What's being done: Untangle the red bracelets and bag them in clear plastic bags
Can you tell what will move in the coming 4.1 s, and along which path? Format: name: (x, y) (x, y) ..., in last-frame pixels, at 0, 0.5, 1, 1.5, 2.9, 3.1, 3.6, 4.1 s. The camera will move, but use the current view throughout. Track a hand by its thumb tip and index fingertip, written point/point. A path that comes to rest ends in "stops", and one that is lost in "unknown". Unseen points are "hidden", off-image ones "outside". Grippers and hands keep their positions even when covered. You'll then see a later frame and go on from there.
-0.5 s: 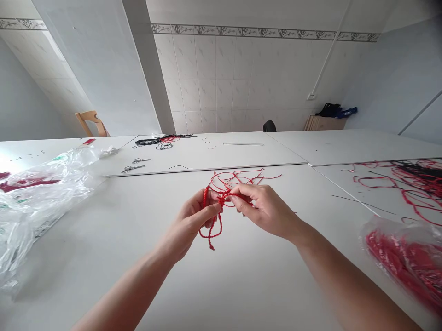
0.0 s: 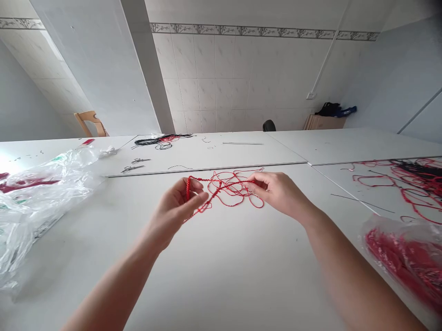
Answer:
bunch of red cord bracelets: (197, 195) (153, 204) (182, 206) (174, 216) (212, 223) (211, 218) (211, 220) (200, 222)
red cord bracelet: hidden (251, 190) (252, 187) (278, 170) (235, 215) (220, 225) hidden hidden
left hand: (209, 191)/(201, 194) (149, 167)/(158, 156) (166, 173)/(173, 183) (170, 173)/(175, 186) (207, 190)/(222, 189) (202, 187)/(217, 186) (201, 185)/(214, 183) (189, 185)/(193, 184)
right hand: (247, 185)/(252, 193) (260, 178)/(260, 183) (249, 190)/(251, 192) (298, 144)/(293, 148) (246, 194)/(249, 198) (237, 193)/(241, 202) (216, 209)/(219, 219) (215, 229)/(217, 231)

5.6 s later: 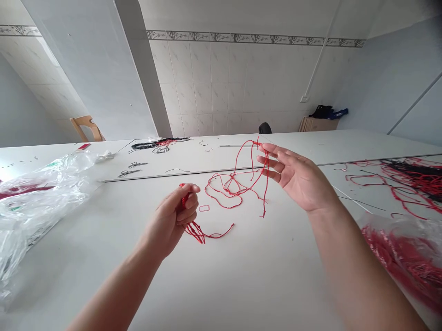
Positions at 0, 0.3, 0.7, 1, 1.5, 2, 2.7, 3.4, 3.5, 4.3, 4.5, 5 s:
bunch of red cord bracelets: (193, 225) (204, 213) (209, 233) (203, 235) (204, 230) (204, 230) (205, 230) (201, 228) (196, 228) (160, 228) stops
red cord bracelet: (250, 170) (245, 177) (234, 188) (223, 213) hidden hidden hidden hidden hidden hidden hidden hidden
red cord bracelet: hidden hidden hidden hidden hidden hidden hidden hidden hidden (224, 188) (224, 188) (231, 182)
left hand: (194, 186)/(196, 195) (223, 223)/(215, 228) (216, 199)/(230, 208) (199, 188)/(207, 192) (200, 189)/(211, 188) (195, 186)/(209, 181) (193, 185)/(209, 177) (196, 186)/(211, 193) (182, 182)/(195, 188) (135, 177)/(122, 182) (135, 176)/(124, 181) (141, 177)/(131, 183)
right hand: (277, 151)/(264, 148) (281, 153)/(259, 147) (253, 169)/(241, 163) (234, 189)/(226, 184) (200, 222)/(201, 221) (208, 220)/(204, 228) (200, 219)/(206, 229) (200, 220)/(208, 232) (198, 228)/(208, 237) (228, 202)/(223, 200) (227, 204)/(222, 203) (241, 171)/(234, 164)

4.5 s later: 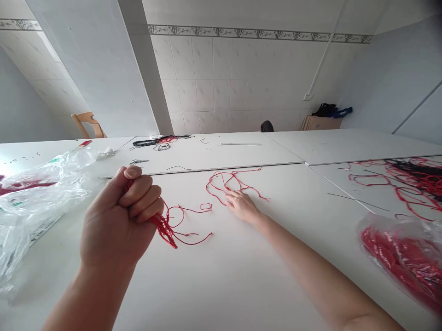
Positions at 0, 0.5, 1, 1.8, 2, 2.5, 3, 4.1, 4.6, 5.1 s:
bunch of red cord bracelets: (162, 224) (164, 227) (173, 230) (201, 228) (200, 227) (196, 225) (172, 225) (150, 230) (162, 227) (175, 229)
red cord bracelet: (225, 187) (233, 180) (278, 169) (225, 217) (220, 217) (209, 225) (198, 229) hidden hidden hidden
red cord bracelet: (228, 188) (228, 188) (228, 188) (228, 188) (228, 188) (228, 188) (228, 188) (228, 188) (235, 200) (243, 200)
left hand: (135, 173)/(124, 178) (141, 174)/(132, 180) (158, 177)/(157, 186) (201, 188)/(212, 181) (198, 186)/(210, 179) (189, 185)/(199, 176) (157, 181)/(147, 180) (128, 172)/(107, 174) (143, 178)/(132, 176) (177, 176)/(175, 188)
right hand: (228, 202)/(223, 201) (243, 169)/(236, 163) (316, 137)/(303, 128) (231, 215)/(217, 212) (226, 226)/(213, 221) (224, 243)/(210, 236) (227, 272)/(216, 263) (248, 189)/(247, 192) (248, 190)/(245, 189) (249, 169)/(245, 170)

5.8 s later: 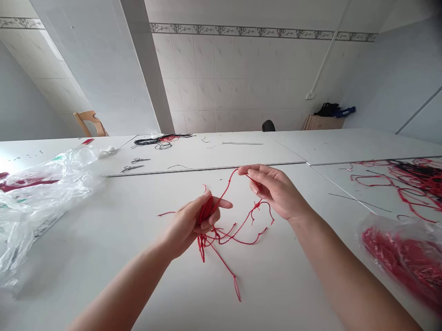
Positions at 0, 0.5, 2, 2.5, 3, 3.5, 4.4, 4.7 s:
bunch of red cord bracelets: (203, 230) (205, 230) (190, 214) (207, 225) (194, 217) (185, 196) (208, 198) (209, 203)
red cord bracelet: (245, 207) (239, 229) (224, 230) (228, 231) (274, 199) (278, 189) (245, 201) (245, 211)
left hand: (213, 192)/(230, 208) (213, 192)/(220, 200) (185, 175)/(183, 182) (214, 188)/(225, 192) (184, 175)/(197, 171) (178, 151)/(191, 140) (204, 160)/(228, 166) (210, 166)/(230, 168)
right hand: (248, 170)/(239, 174) (235, 183)/(231, 176) (229, 224)/(226, 229) (212, 201)/(202, 202) (288, 148)/(278, 155) (283, 124)/(260, 122) (211, 181)/(211, 190) (211, 185)/(217, 195)

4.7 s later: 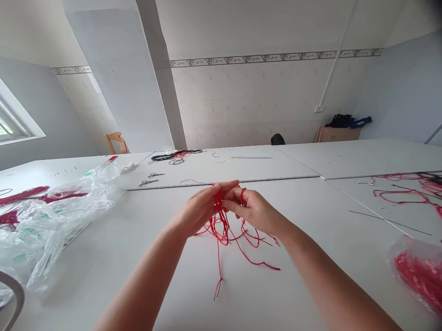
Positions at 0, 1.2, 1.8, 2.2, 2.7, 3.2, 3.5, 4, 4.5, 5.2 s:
red cord bracelet: (249, 225) (268, 234) (259, 228) (257, 234) (253, 234) (253, 231) (253, 231) (256, 232) (260, 230) (255, 218)
left hand: (222, 182)/(239, 184) (244, 201)/(241, 208) (236, 194)/(229, 205) (236, 192)/(232, 205) (233, 197)/(232, 203) (229, 199)/(228, 205) (227, 200)/(222, 208) (227, 197)/(220, 205) (221, 181)/(233, 188) (218, 177)/(241, 182)
right hand: (222, 200)/(228, 210) (248, 209)/(260, 218) (248, 198)/(248, 202) (242, 202)/(243, 208) (242, 202)/(238, 201) (242, 201)/(244, 206) (239, 198)/(243, 205) (236, 195)/(241, 204) (247, 182)/(242, 198) (255, 169)/(241, 183)

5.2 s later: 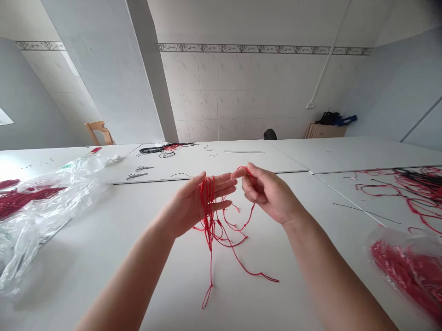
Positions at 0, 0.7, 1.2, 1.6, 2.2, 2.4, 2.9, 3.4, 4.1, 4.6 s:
red cord bracelet: (247, 213) (247, 220) (246, 218) (261, 206) (238, 219) (237, 217) (238, 220) (239, 221) (242, 211) (247, 214)
left hand: (209, 171)/(233, 176) (209, 172)/(237, 183) (206, 170)/(236, 178) (201, 168)/(233, 176) (206, 172)/(235, 175) (208, 172)/(232, 178) (209, 173)/(238, 179) (205, 171)/(238, 179) (199, 167)/(232, 175) (202, 169)/(234, 174)
right hand: (248, 162)/(233, 177) (227, 180)/(225, 199) (230, 183)/(235, 195) (274, 148)/(268, 158) (220, 188)/(223, 199) (218, 190)/(216, 199) (217, 194)/(221, 203) (217, 194)/(217, 201) (241, 168)/(242, 182) (234, 173)/(227, 187)

